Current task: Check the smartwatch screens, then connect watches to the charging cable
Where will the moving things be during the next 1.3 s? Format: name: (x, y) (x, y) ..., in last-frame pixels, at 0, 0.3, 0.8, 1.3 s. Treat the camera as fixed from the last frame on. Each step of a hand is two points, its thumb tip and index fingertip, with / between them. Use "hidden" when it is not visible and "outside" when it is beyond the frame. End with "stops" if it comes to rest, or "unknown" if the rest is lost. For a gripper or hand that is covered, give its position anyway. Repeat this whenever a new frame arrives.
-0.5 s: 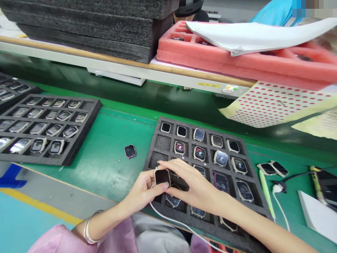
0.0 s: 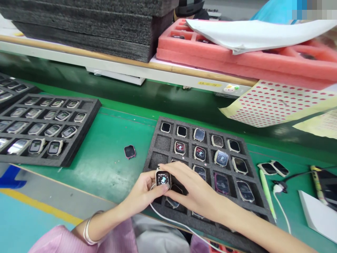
smartwatch with silver case: (163, 179) (163, 179) (163, 180) (158, 163)
black charging dock with white cable: (161, 183) (161, 184) (161, 184) (168, 189)
left hand: (172, 184)/(169, 185) (171, 185)/(168, 185) (171, 184)/(169, 184) (178, 207)/(176, 192)
right hand: (166, 189)/(159, 166) (165, 189)/(159, 165) (166, 189)/(158, 166) (162, 171)/(160, 162)

